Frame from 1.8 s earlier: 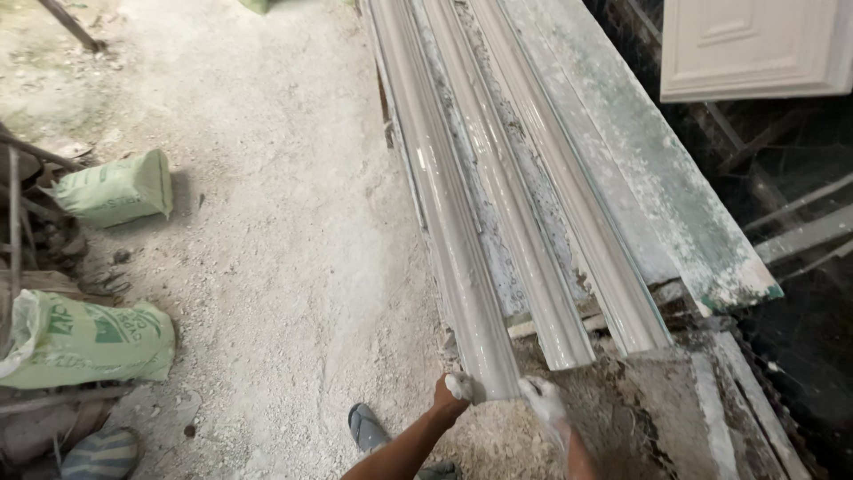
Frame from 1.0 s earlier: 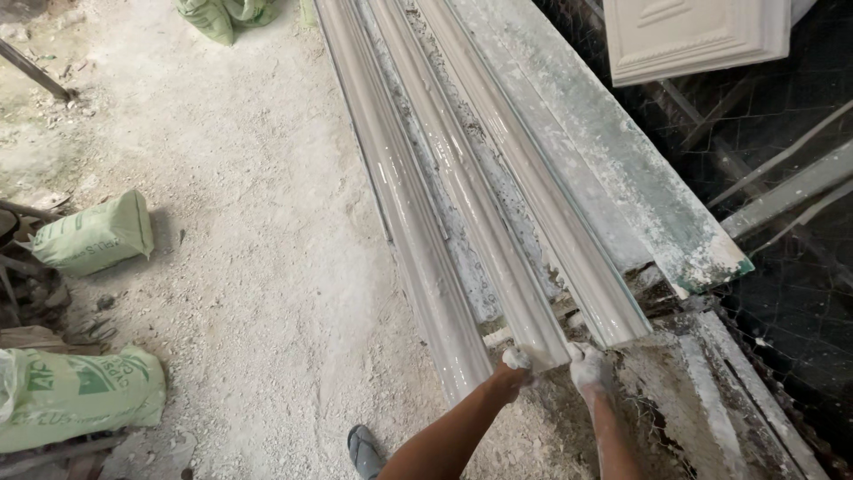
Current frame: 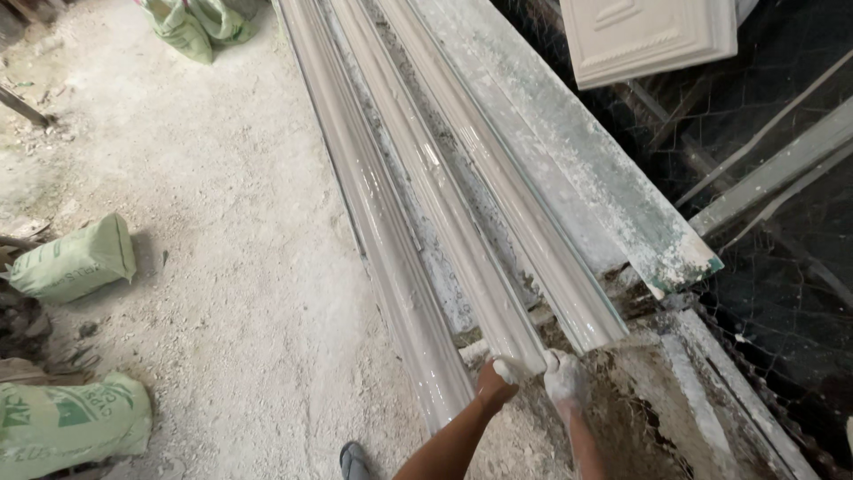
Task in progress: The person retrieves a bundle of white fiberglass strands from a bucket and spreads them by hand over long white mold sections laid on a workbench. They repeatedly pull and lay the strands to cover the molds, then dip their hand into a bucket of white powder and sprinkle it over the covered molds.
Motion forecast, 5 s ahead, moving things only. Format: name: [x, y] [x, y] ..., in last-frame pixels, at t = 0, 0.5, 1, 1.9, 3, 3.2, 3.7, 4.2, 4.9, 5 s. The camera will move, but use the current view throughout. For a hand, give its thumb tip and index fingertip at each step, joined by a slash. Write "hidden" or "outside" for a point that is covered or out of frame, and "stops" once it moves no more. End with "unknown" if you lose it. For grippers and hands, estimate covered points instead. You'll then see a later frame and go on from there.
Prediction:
left hand: [521, 378]/[511, 355] [515, 376]/[513, 363] [593, 333]/[586, 319] [594, 330]/[592, 327] outside outside outside outside unknown
right hand: [548, 343]/[550, 343] [544, 346]/[545, 347] [627, 310]/[626, 315] [622, 316]/[627, 316] outside outside outside unknown

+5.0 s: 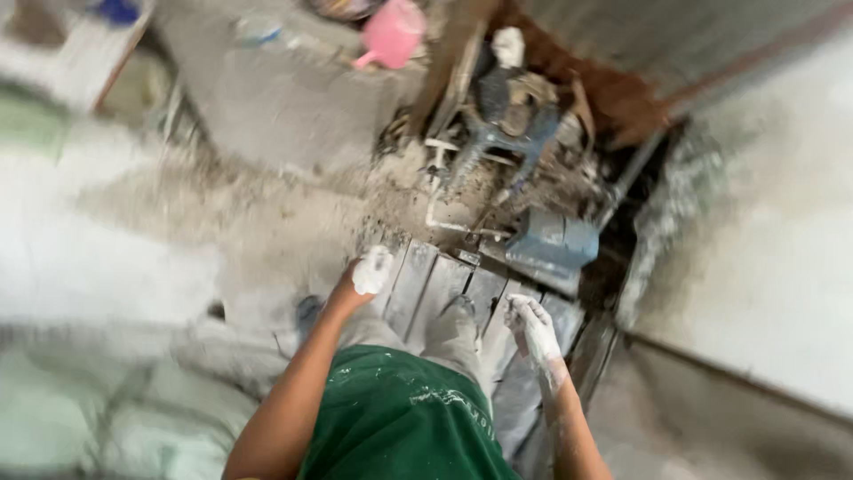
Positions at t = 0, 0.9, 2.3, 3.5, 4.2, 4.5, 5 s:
left hand: [386, 267]/[390, 261] [381, 220]/[374, 214] [399, 170]/[396, 167] [407, 168]/[383, 173] [392, 174]/[379, 165] [402, 174]/[388, 170] [418, 170]/[413, 170]
right hand: [520, 303]/[511, 300] [366, 191]/[371, 188] [371, 155]/[370, 157] [349, 153]/[350, 163] [365, 161]/[369, 170] [355, 153]/[355, 159] [384, 178]/[380, 175]

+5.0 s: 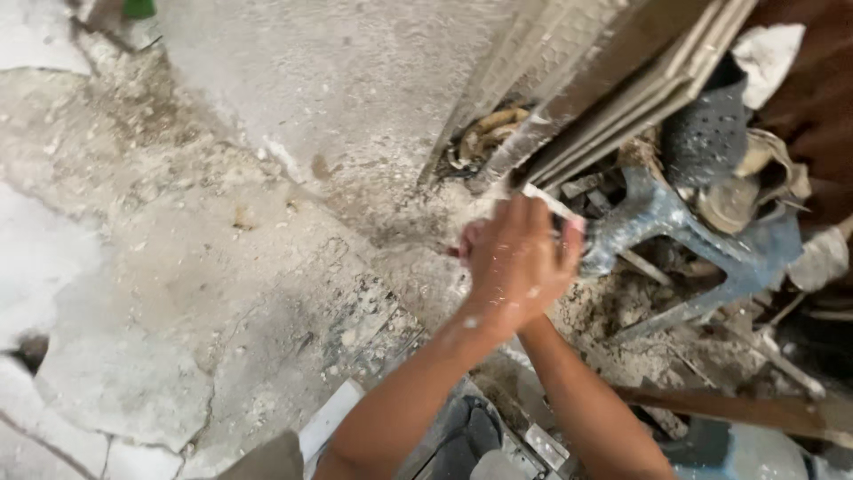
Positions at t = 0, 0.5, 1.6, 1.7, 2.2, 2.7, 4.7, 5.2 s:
left hand: [568, 231]/[547, 228] [440, 244]/[424, 237] unknown
right hand: [474, 224]/[468, 216] [452, 234]/[393, 258] outside unknown

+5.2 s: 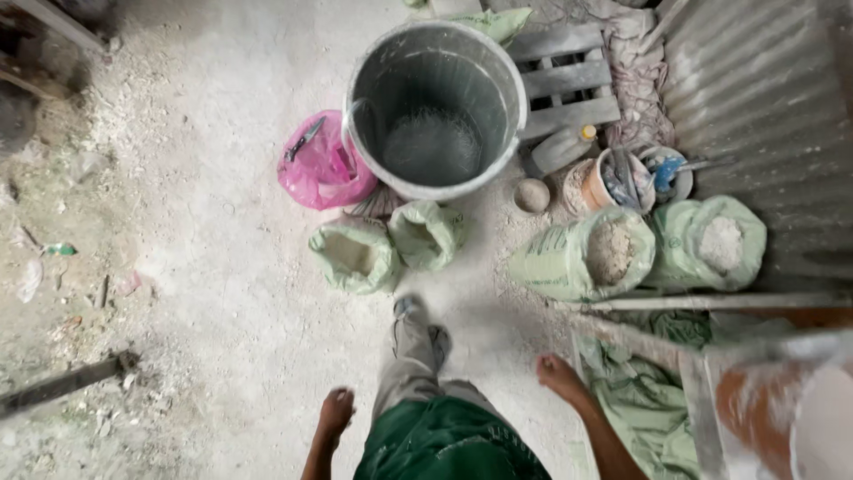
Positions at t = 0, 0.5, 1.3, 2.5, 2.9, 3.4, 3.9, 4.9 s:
bundle of white fiberglass strands: [433, 144] [433, 144] [438, 178] [469, 52] [489, 37] [495, 7] outside [588, 218]
left hand: [354, 388]/[351, 387] [436, 160]/[426, 157] [425, 175]/[427, 170] [474, 39]/[472, 26] [487, 36]/outside [500, 46]/[501, 20] [430, 126]/[427, 122] [550, 267]/[564, 245]
right hand: [529, 358]/[531, 357] [485, 184]/[482, 173] [484, 250]/[480, 248] [465, 82]/[451, 35] [479, 42]/[480, 12] [478, 15]/outside outside [555, 239]/[563, 221]

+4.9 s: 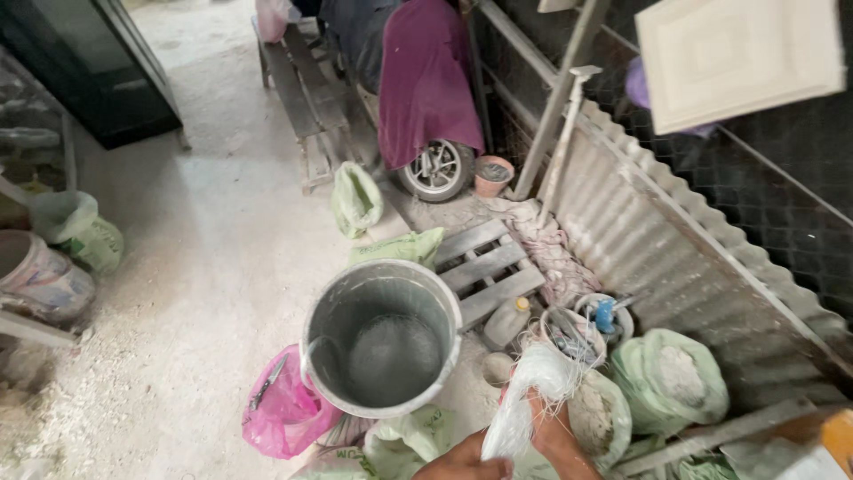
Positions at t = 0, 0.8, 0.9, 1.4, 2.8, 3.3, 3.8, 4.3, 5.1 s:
bundle of white fiberglass strands: [525, 397] outside outside outside outside outside outside outside outside
left hand: [501, 463]/[510, 433] outside outside outside outside outside outside outside outside
right hand: [513, 418]/[514, 398] outside outside outside outside outside unknown

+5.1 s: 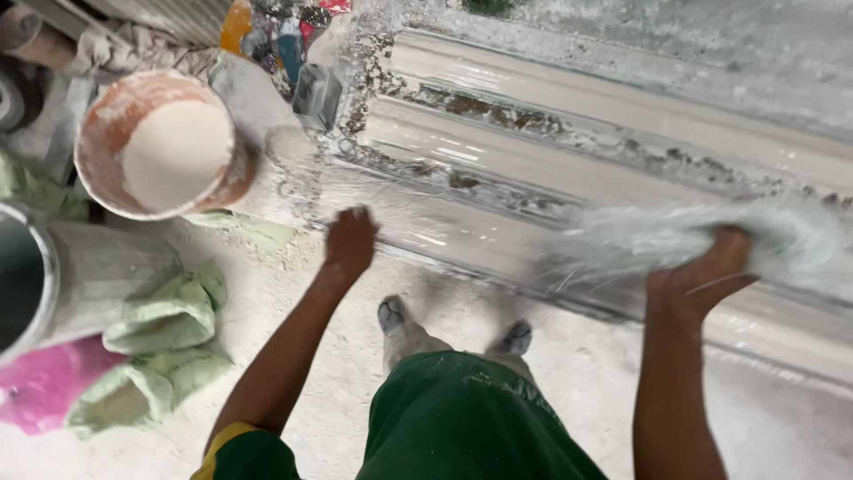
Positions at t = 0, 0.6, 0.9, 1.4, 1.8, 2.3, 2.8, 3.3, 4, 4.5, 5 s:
bundle of white fiberglass strands: [700, 240] [540, 228] [509, 259] [692, 213] [602, 253] [679, 298] [793, 306] outside outside outside outside
left hand: [391, 219]/[382, 216] [456, 260]/[458, 263] [437, 291]/[440, 291] [388, 220]/[389, 211] [491, 266]/[494, 265] [482, 258]/[476, 237] [460, 251]/[441, 224] [478, 264]/[471, 253] [512, 252]/[486, 226] [527, 267]/[524, 259] [624, 302]/[617, 302]
right hand: [738, 232]/[714, 219] [546, 201]/[549, 190] [530, 225]/[532, 216] [734, 197]/[737, 193] [633, 238]/[648, 224] [723, 291]/[720, 265] [852, 314]/[843, 282] outside outside outside outside

